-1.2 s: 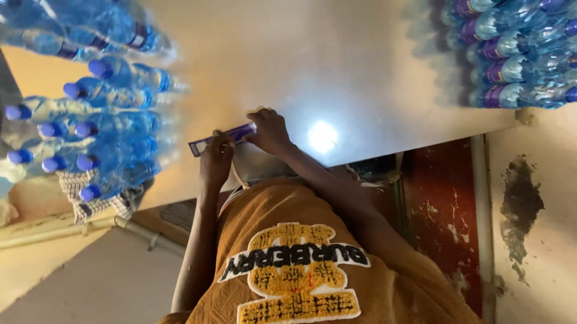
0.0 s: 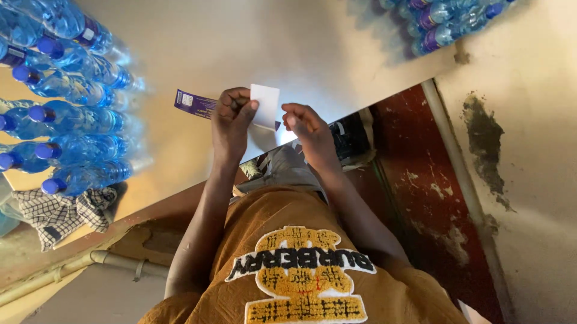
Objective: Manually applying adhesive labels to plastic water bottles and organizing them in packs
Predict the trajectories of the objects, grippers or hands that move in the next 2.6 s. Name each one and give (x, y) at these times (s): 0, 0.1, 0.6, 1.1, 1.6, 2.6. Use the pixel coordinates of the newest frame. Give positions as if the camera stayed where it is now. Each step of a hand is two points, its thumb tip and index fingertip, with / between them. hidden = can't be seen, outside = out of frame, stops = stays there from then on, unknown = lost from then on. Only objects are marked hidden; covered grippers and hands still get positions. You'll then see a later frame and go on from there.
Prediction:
purple adhesive label with white underside: (264, 106) (272, 117) (316, 133) (448, 164) (430, 182) (370, 155)
left hand: (255, 103)/(249, 94) (263, 108)/(252, 100) (320, 138)/(313, 130) (309, 119)/(303, 126) (396, 180)/(388, 168) (361, 141)/(362, 140)
right hand: (288, 121)/(284, 110) (289, 119)/(283, 114) (318, 137)/(315, 147) (486, 182)/(491, 176) (443, 190)/(442, 188) (398, 187)/(398, 186)

